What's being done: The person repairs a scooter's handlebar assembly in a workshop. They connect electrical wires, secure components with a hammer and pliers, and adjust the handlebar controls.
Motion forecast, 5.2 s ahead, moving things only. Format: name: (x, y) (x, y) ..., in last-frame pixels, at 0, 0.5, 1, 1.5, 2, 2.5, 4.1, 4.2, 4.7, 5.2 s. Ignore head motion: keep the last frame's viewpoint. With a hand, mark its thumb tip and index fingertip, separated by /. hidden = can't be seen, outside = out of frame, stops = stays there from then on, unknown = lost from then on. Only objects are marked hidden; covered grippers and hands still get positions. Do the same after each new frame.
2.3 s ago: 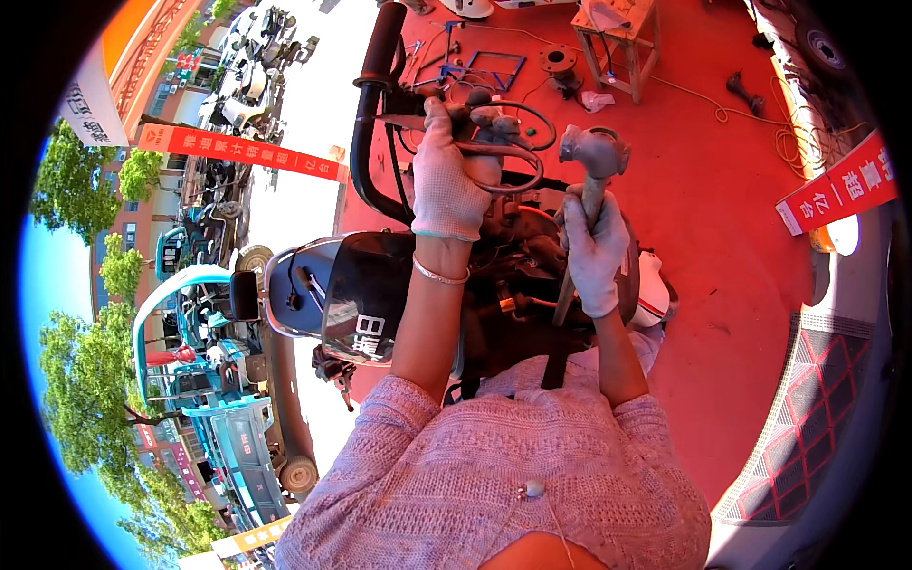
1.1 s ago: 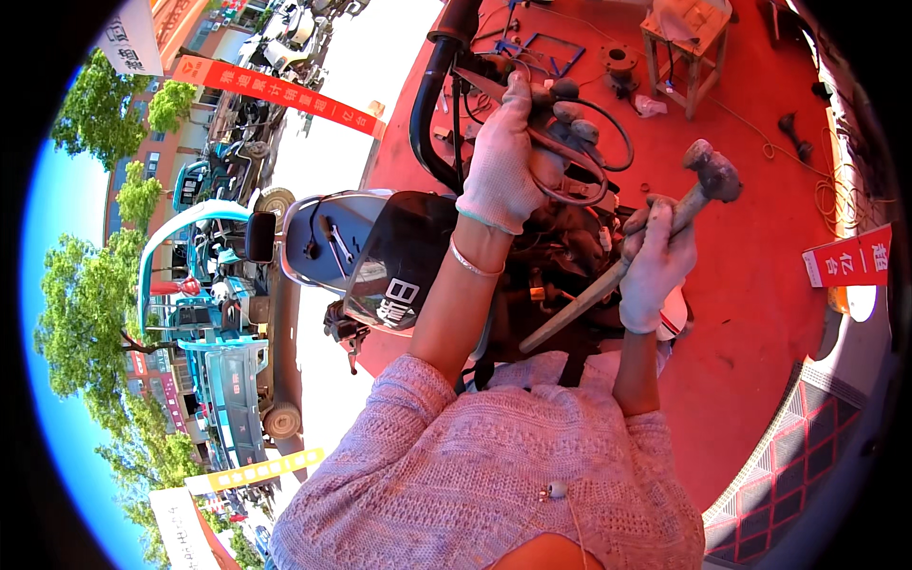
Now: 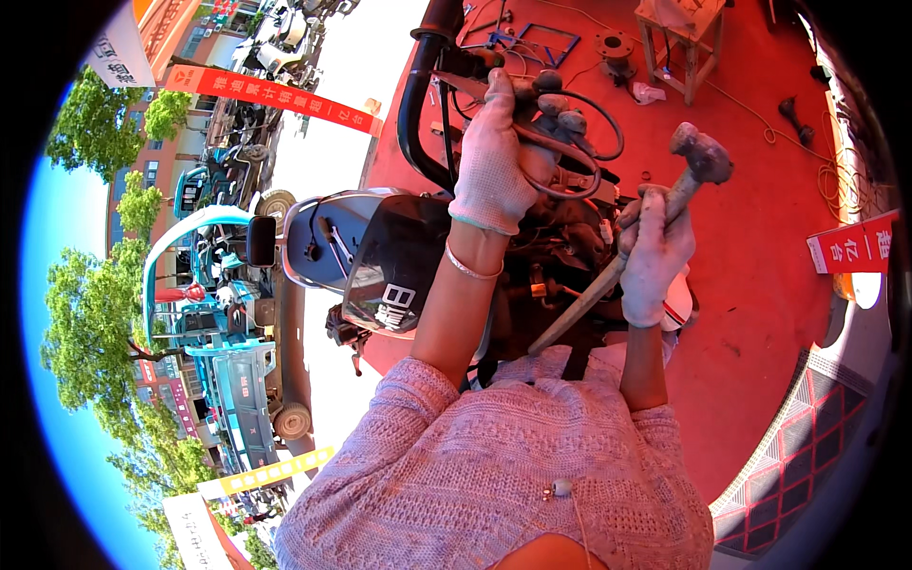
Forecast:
wooden-handled hammer: (644, 237) (637, 233) (643, 239) (664, 256) (741, 363) (827, 299) (711, 20) (703, 10) hidden hidden
large loop-handled metal scissors: (527, 123) (529, 122) (524, 123) (534, 121) (688, 282) (799, 242) hidden hidden hidden hidden
left hand: (486, 71)/(534, 81) (487, 70)/(522, 82) (481, 74)/(520, 82) (495, 70)/(535, 86) (697, 272)/(706, 275) (803, 229)/(802, 232) (757, 129)/(756, 135) (756, 140)/(753, 146) (478, 77)/(462, 114) (492, 99)/(483, 123)
right hand: (656, 193)/(645, 189) (642, 191)/(634, 195) (643, 200)/(640, 208) (685, 211)/(673, 210) (761, 310)/(759, 311) (832, 278)/(826, 274) (694, 3)/(694, 1) (670, 1)/outside outside/(477, 13) (459, 16)/(473, 52)

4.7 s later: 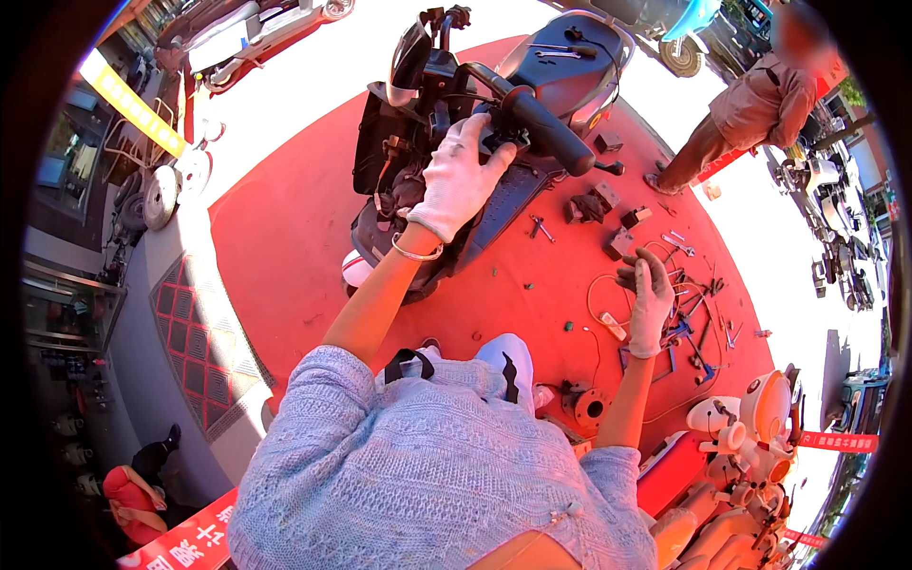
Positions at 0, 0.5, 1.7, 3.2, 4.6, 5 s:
black scooter handlebar with brake lever: (507, 97) (509, 95) (495, 85) (501, 99) (495, 79) (473, 80)
left hand: (507, 146)/(484, 118) (491, 150)/(479, 134) (439, 93)/(472, 89) (451, 86)/(446, 116) (462, 99)/(461, 100) (472, 98)/(480, 111)
right hand: (643, 261)/(639, 250) (576, 169)/(546, 166) (460, 207)/(434, 159) (603, 113)/(591, 111) (511, 66)/(495, 108) (511, 66)/(497, 116)

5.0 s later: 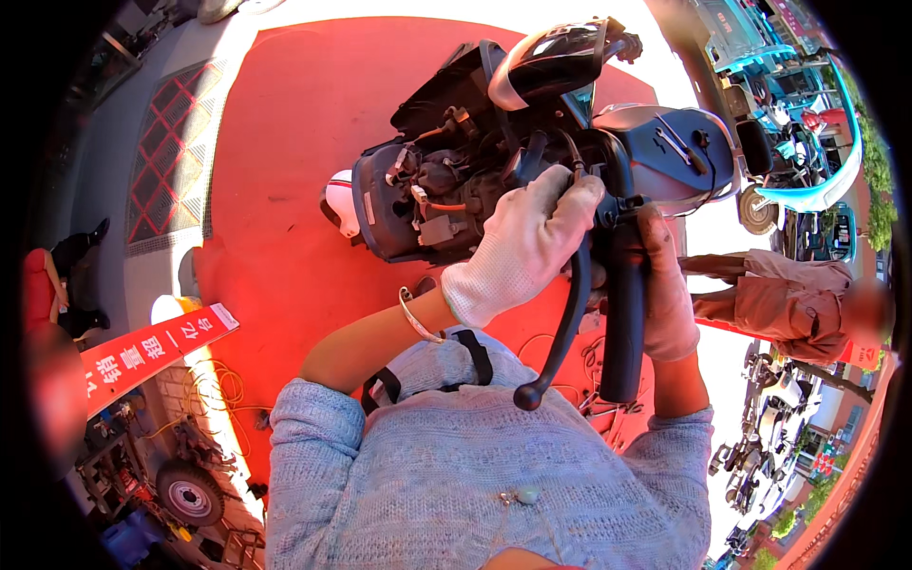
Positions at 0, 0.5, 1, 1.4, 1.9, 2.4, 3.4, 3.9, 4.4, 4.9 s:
black scooter handlebar with brake lever: (621, 211) (635, 231) (628, 265) (630, 261) (630, 263) (632, 278) (629, 281) (622, 259) (603, 208) (578, 213)
left hand: (588, 190)/(581, 203) (612, 230)/(578, 251) (560, 307)/(567, 280) (584, 286)/(542, 245) (586, 282)/(539, 236) (571, 295)/(546, 257) (582, 283)/(585, 270) (589, 254)/(581, 269) (555, 159)/(563, 181) (525, 128)/(517, 154)
right hand: (665, 210)/(595, 231) (668, 223)/(606, 255) (637, 241)/(599, 261) (634, 260)/(597, 273) (630, 252)/(609, 286) (608, 281)/(646, 288) (589, 303)/(639, 265) (620, 238)/(619, 251) (626, 202)/(585, 228) (643, 207)/(595, 226)

